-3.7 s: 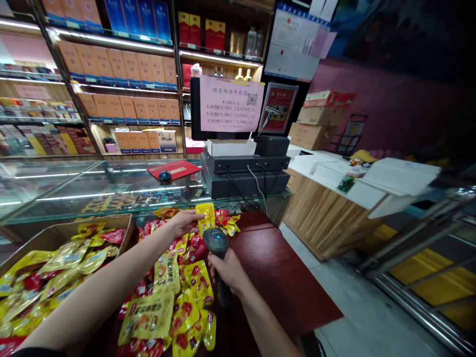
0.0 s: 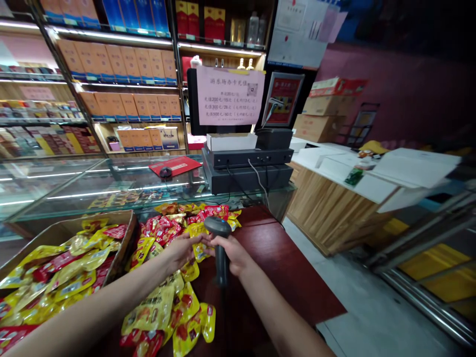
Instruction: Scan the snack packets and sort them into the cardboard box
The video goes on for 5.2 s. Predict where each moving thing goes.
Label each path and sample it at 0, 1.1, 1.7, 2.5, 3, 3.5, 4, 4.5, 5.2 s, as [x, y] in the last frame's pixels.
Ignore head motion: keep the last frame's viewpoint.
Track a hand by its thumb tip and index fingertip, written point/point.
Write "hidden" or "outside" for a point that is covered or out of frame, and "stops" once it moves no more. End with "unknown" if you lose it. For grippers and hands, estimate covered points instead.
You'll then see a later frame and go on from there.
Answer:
black handheld barcode scanner: [220, 248] [212, 238] [210, 231] [59, 264] [173, 239] [202, 264] [196, 263] [220, 236] [227, 248]
small yellow snack packet: [198, 241] [201, 206] [191, 220] [19, 294] hidden hidden hidden hidden hidden
pale gold snack packet: [174, 282] [174, 282] [174, 282] [174, 282] [174, 282] [174, 282] [171, 267] [205, 239] [208, 214]
left hand: [204, 236]/[201, 236] [205, 204]/[203, 203] [188, 211]/[189, 213] outside [125, 238]/[141, 242] [156, 257]/[166, 256] [160, 253]/[168, 253] [203, 226]/[206, 225] [208, 209]/[210, 208]
right hand: [211, 243]/[210, 238] [200, 238]/[204, 240] [200, 219]/[201, 218] [25, 264]/[26, 262] [161, 231]/[161, 228] [192, 257]/[189, 252] [187, 256]/[187, 252] [210, 236]/[211, 231] [217, 249]/[217, 253]

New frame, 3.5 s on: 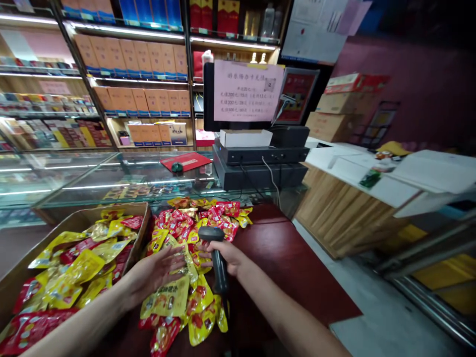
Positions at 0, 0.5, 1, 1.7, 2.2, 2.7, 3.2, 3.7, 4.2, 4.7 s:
black handheld barcode scanner: [216, 258] [211, 257] [237, 232] [243, 244] [246, 236] [213, 226] [71, 261] [138, 243] [244, 244] [240, 259]
pale gold snack packet: [186, 262] [185, 259] [218, 234] [221, 210] [221, 217] [184, 223] [25, 288] hidden hidden hidden
left hand: [173, 248]/[182, 248] [176, 245]/[183, 246] [216, 221]/[219, 220] [222, 205]/[223, 204] [222, 209]/[224, 210] [167, 196]/[185, 209] outside/[19, 250] [71, 227]/[101, 233] [201, 217]/[213, 226] [207, 272]/[210, 255]
right hand: [207, 250]/[204, 245] [202, 249]/[202, 246] [227, 231]/[227, 226] [233, 245]/[232, 249] [236, 234]/[235, 229] [202, 218]/[200, 215] [43, 262]/[50, 255] [121, 238]/[122, 233] [236, 235]/[233, 231] [233, 253]/[231, 248]

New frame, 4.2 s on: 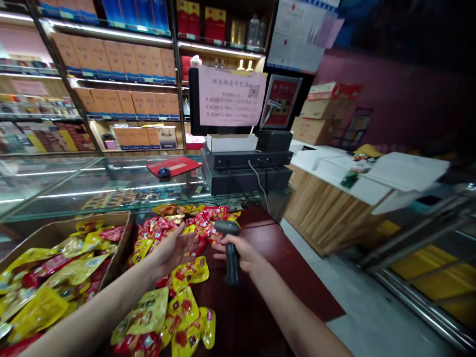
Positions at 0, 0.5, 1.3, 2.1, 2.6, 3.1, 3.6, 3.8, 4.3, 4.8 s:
black handheld barcode scanner: [231, 251] [227, 267] [223, 239] [220, 238] [219, 235] [97, 243] [148, 247] [196, 259] [232, 320] [224, 289]
small yellow snack packet: [190, 273] [195, 268] [197, 229] [202, 222] [188, 231] [42, 258] hidden hidden hidden hidden
small yellow snack packet: [187, 336] [187, 336] [187, 336] [187, 336] [187, 336] [187, 336] [187, 336] [187, 336] [187, 336] [185, 273]
left hand: [186, 225]/[199, 234] [193, 283]/[196, 264] [200, 228]/[199, 224] [205, 223]/[204, 223] [156, 205]/[181, 222] outside/[19, 252] outside/[54, 267] [111, 258]/[147, 275] [178, 314]/[191, 321] [199, 295]/[195, 272]
right hand: [222, 242]/[219, 238] [219, 261]/[218, 256] [213, 239]/[211, 231] [210, 238]/[210, 239] [214, 222]/[209, 221] [82, 231]/[76, 231] [140, 233]/[134, 231] [190, 249]/[186, 245] [224, 312]/[219, 305] [217, 276]/[214, 267]

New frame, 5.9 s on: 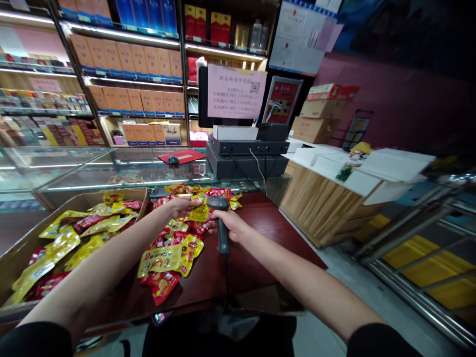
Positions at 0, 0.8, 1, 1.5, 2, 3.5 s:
black handheld barcode scanner: [222, 223] [219, 217] [200, 215] [111, 209] [177, 207] [224, 227]
small yellow snack packet: [199, 209] [196, 213] [174, 214] [72, 221] hidden hidden
small yellow snack packet: [190, 252] [190, 252] [190, 252] [190, 252] [190, 252] [199, 217]
left hand: [203, 204]/[200, 201] [199, 206]/[196, 204] [174, 194]/[175, 203] [63, 178]/[82, 194] [140, 181]/[156, 191] [203, 225]/[201, 220]
right hand: [211, 218]/[211, 216] [208, 213]/[210, 211] [190, 209]/[190, 205] [94, 200]/[98, 199] [168, 198]/[166, 194] [216, 222]/[216, 215]

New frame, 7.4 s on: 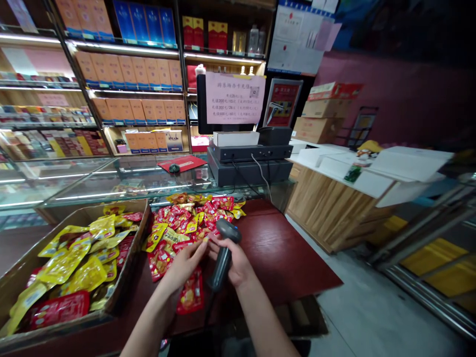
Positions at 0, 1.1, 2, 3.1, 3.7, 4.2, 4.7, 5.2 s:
black handheld barcode scanner: [224, 252] [226, 229] [219, 240] [149, 213] [232, 278] [227, 286] [224, 244] [216, 238]
large gold snack packet: hidden [199, 232] [201, 205] hidden hidden hidden hidden hidden
red snack packet: [190, 293] [190, 293] [190, 293] [190, 293] [190, 293] [197, 289] [200, 233] [195, 213]
left hand: [207, 247]/[211, 249] [208, 217]/[211, 216] [204, 202]/[203, 199] [105, 189]/[122, 201] [191, 283]/[190, 271] [196, 310]/[193, 291] [205, 236]/[200, 229] [201, 212]/[199, 208]
right hand: [219, 242]/[215, 237] [217, 228]/[214, 219] [207, 236]/[207, 233] [138, 204]/[139, 202] [221, 270]/[218, 264] [220, 278]/[217, 270] [217, 236]/[211, 226] [203, 228]/[203, 229]

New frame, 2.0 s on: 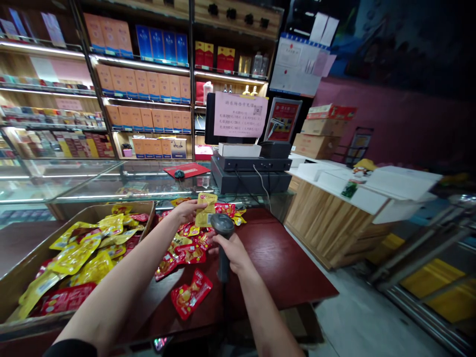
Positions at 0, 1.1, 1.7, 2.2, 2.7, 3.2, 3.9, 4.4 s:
black handheld barcode scanner: [222, 241] [159, 212] [233, 278] [228, 286] [227, 245] [220, 238] [220, 228] [183, 217]
red snack packet: [192, 294] [192, 294] [192, 294] [198, 289] [203, 235] [199, 216] [201, 216] [166, 212]
left hand: [208, 206]/[207, 203] [121, 188]/[133, 200] [195, 280]/[192, 271] [197, 309]/[194, 291] [209, 237]/[204, 231] [206, 215]/[203, 211] [205, 219]/[203, 215] [151, 192]/[159, 203]
right hand: [211, 237]/[211, 234] [150, 203]/[150, 201] [223, 270]/[220, 265] [221, 277]/[219, 270] [220, 237]/[216, 228] [208, 228]/[208, 229] [208, 224]/[210, 224] [172, 209]/[174, 209]

